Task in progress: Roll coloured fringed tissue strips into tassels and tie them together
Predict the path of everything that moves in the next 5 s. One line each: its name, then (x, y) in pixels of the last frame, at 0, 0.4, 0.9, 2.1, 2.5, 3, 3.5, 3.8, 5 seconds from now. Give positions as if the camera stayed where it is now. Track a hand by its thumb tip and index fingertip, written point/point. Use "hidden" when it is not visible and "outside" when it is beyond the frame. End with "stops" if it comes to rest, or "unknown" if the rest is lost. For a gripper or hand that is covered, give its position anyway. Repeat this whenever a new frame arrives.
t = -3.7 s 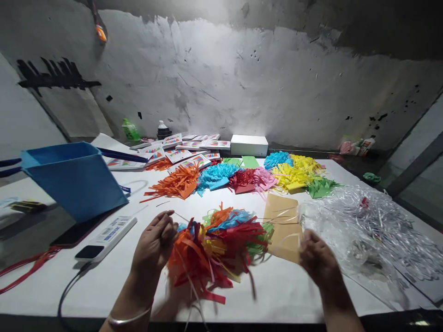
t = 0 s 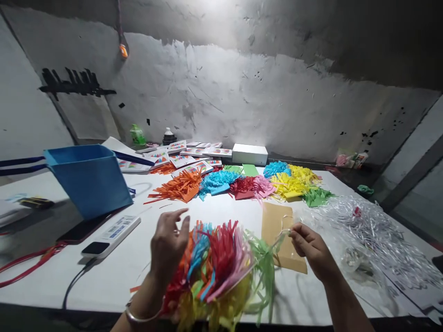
multicoloured tissue tassel garland on white ribbon: (218, 269) (216, 274) (216, 270) (234, 278) (234, 272) (233, 253) (232, 259) (234, 259) (236, 288)
left hand: (194, 220)/(191, 212) (258, 261)/(262, 267) (245, 256)/(248, 265) (225, 270)/(227, 269) (217, 248)/(218, 257) (236, 247)/(237, 255) (240, 308)/(250, 296) (227, 254)/(236, 254) (263, 287)/(259, 293)
right hand: (291, 231)/(290, 238) (292, 232)/(289, 230) (264, 259)/(263, 247) (268, 241)/(265, 253) (272, 240)/(270, 250) (244, 250)/(244, 266) (247, 258)/(245, 273) (250, 260)/(243, 271) (272, 287)/(276, 309)

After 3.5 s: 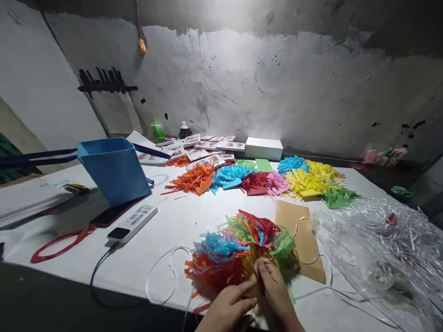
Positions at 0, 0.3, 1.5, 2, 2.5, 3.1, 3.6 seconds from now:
multicoloured tissue tassel garland on white ribbon: (242, 258) (245, 259) (245, 295) (202, 294) outside outside outside
left hand: (249, 312)/(260, 301) (237, 253)/(247, 254) (276, 299)/(271, 303) (198, 241)/(202, 240) outside outside outside
right hand: (258, 260)/(255, 275) (261, 263)/(254, 273) (287, 304)/(291, 328) unknown

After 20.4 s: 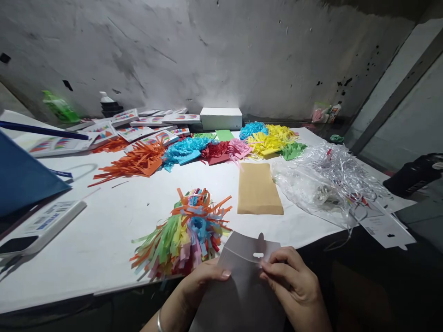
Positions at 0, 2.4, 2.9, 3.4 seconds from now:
flat printed packaging box with hang tab: (239, 288) (220, 303) (257, 324) outside
left hand: (230, 277)/(240, 270) (201, 287)/(213, 267) (223, 284)/(230, 252) unknown
right hand: (267, 270)/(260, 271) (326, 265)/(313, 258) unknown

